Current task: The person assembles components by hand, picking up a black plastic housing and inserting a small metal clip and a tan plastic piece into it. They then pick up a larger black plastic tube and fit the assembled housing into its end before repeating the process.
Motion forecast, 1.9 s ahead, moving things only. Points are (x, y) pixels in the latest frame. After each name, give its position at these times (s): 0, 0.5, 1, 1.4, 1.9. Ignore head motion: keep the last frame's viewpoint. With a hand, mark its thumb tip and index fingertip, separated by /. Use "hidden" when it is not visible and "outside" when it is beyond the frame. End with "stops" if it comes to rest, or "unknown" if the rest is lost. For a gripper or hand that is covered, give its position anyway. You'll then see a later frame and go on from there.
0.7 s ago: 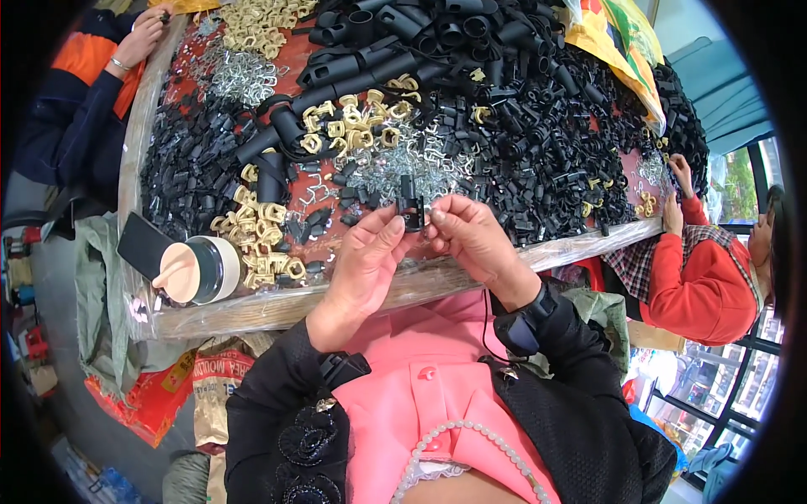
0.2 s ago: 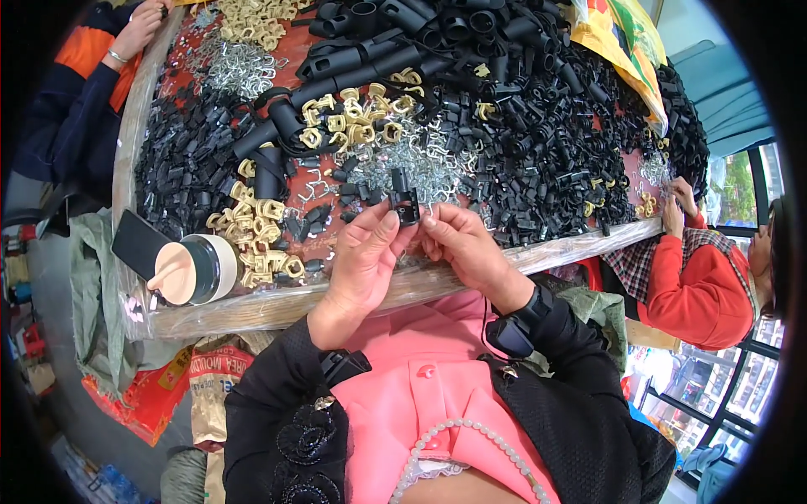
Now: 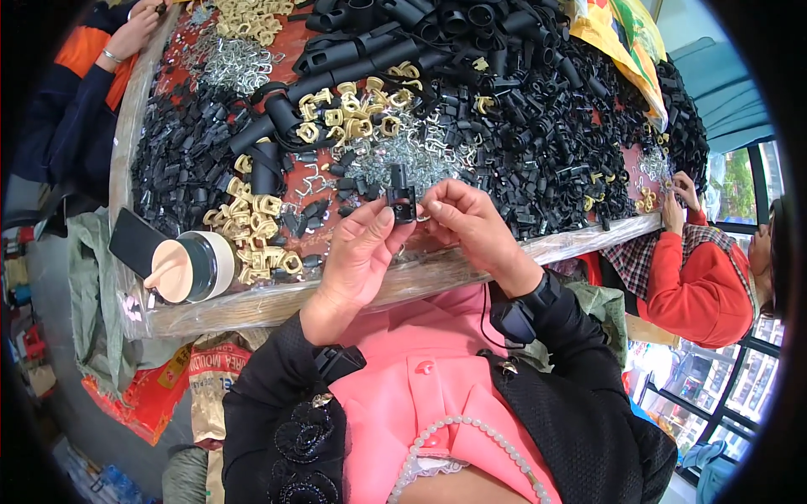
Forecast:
black plastic housing: (401, 197) (399, 203) (420, 221) (423, 226) (424, 229)
left hand: (383, 212)/(400, 202) (385, 220)/(401, 210) (402, 229)/(416, 222) (405, 234)/(422, 230) (415, 243)/(425, 233)
right hand: (431, 202)/(427, 207) (438, 212)/(438, 216) (431, 228)/(441, 225) (436, 234)/(444, 229) (437, 247)/(442, 241)

